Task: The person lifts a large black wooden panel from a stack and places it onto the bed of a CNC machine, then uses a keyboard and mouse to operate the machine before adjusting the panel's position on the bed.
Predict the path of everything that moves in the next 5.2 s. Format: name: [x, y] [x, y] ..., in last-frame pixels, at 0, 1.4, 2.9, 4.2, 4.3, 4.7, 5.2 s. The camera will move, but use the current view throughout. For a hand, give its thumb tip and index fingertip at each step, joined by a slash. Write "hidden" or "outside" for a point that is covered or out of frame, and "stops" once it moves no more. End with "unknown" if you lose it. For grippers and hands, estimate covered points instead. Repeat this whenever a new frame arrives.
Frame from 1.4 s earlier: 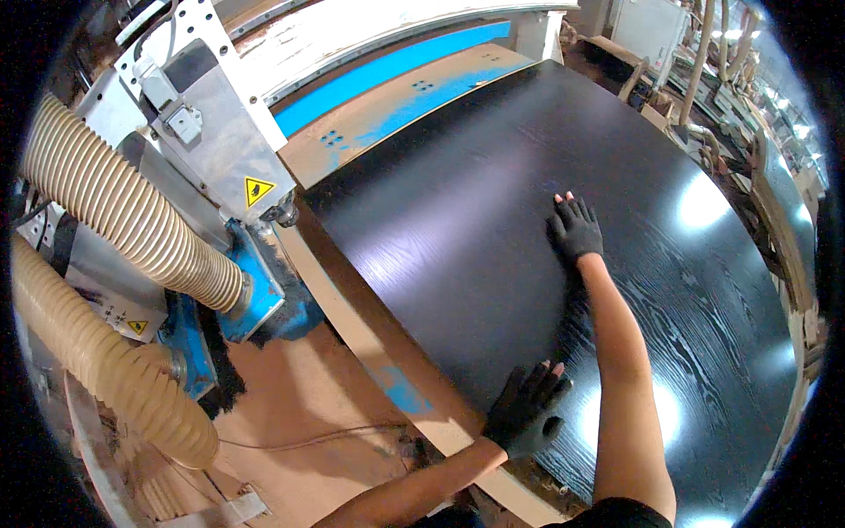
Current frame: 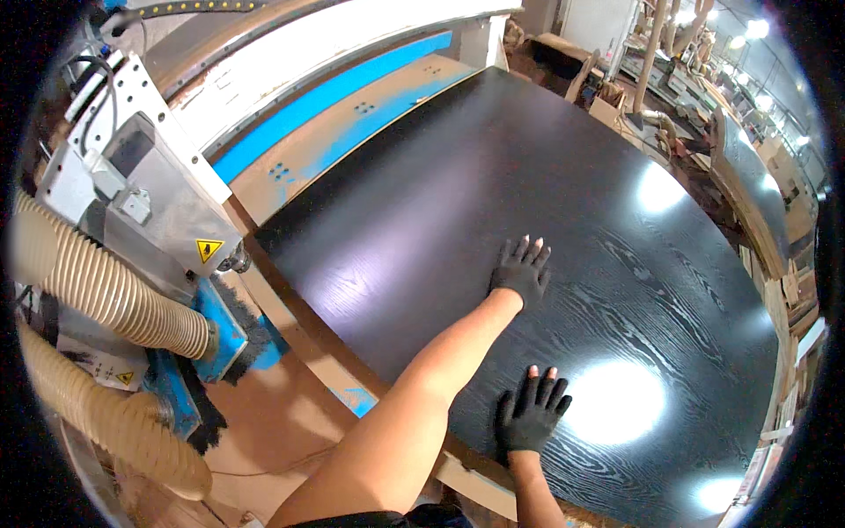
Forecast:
large black wooden panel: [541, 264] [455, 267] [523, 303] [501, 284] [497, 278] [520, 302] [518, 270]
left hand: [546, 275]/[546, 249] [362, 200]/[351, 179] [351, 266]/[335, 242] [344, 273]/[301, 284] [340, 271]/[295, 279] [377, 288]/[347, 266] [377, 294]/[352, 275]
right hand: [515, 395]/[537, 371] [408, 320]/[421, 285] [580, 400]/[600, 379] [486, 432]/[493, 402] [484, 436]/[494, 403] [479, 423]/[491, 391] [558, 344]/[575, 317]

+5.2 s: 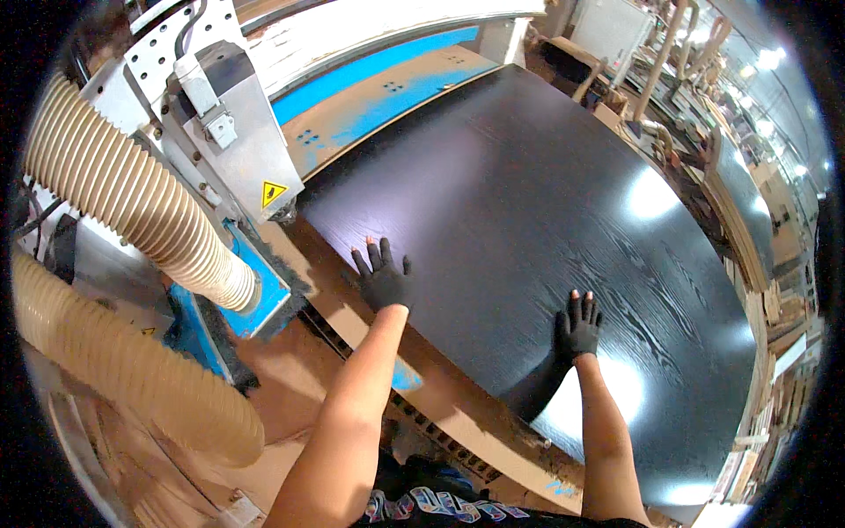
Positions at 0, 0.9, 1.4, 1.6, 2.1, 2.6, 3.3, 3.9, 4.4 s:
large black wooden panel: [535, 244] [508, 216] [545, 230] [561, 236] [551, 263] [548, 271] [551, 239] [548, 251] [535, 243]
left hand: [405, 257]/[381, 237] [404, 265]/[382, 250] [398, 260]/[377, 241] [392, 262]/[376, 242] [409, 261]/[366, 237] [416, 264]/[369, 265] [396, 254]/[354, 255] [364, 232]/[337, 222] [330, 190]/[298, 185]
right hand: [563, 315]/[578, 292] [366, 179]/[375, 157] [528, 238]/[540, 221] [552, 310]/[569, 290] [504, 340]/[520, 314] [490, 369]/[498, 344] [473, 362]/[481, 335] [497, 376]/[503, 349] [509, 387]/[514, 359]

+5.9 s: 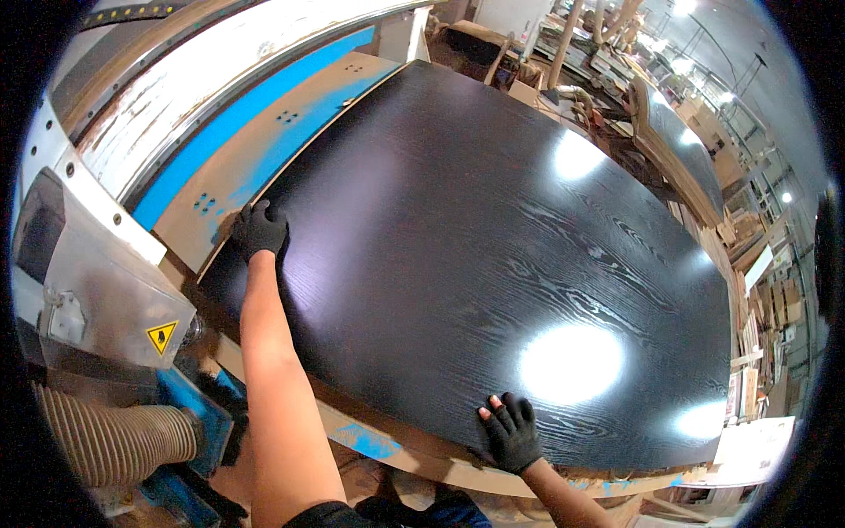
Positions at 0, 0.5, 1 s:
large black wooden panel: [482, 231] [541, 247] [581, 301]
left hand: [278, 209]/[263, 200] [288, 224]/[272, 205] [393, 358]/[382, 327]
right hand: [479, 443]/[484, 410] [476, 436]/[478, 409] [455, 430]/[465, 400]

